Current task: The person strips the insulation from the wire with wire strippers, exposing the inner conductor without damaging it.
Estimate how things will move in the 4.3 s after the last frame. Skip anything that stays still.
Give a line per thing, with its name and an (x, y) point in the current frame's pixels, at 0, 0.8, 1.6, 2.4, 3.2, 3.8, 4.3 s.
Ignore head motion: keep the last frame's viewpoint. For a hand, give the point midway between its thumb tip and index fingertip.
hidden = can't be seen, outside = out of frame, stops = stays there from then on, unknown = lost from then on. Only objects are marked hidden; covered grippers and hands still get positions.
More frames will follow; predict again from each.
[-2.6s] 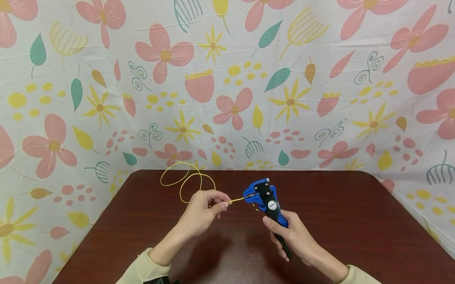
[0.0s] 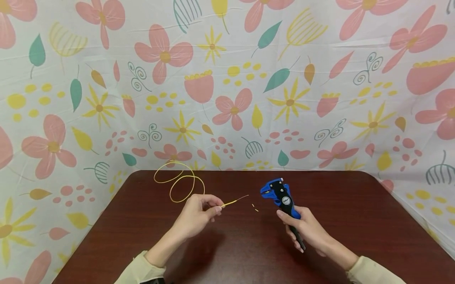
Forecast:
yellow wire: (192, 177) (190, 180) (183, 181) (181, 181) (180, 184) (180, 190) (179, 194)
blue and black wire stripper: (287, 204) (284, 205) (283, 207) (282, 208) (284, 209) (289, 209) (294, 210)
left hand: (230, 209) (232, 210) (235, 212) (237, 212) (239, 213) (243, 217) (244, 219)
right hand: (288, 217) (289, 220) (286, 218) (285, 220) (287, 221) (293, 221) (299, 219)

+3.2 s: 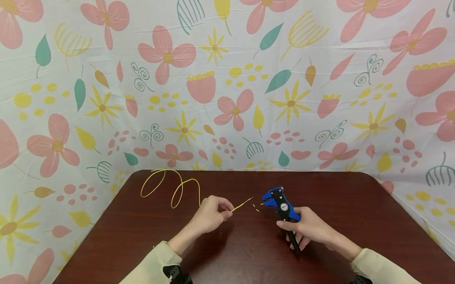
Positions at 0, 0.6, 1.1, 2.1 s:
yellow wire: (182, 184) (181, 190) (181, 194) (180, 197)
blue and black wire stripper: (285, 209) (289, 209) (295, 210) (296, 211)
right hand: (288, 221) (294, 221) (300, 219) (305, 217)

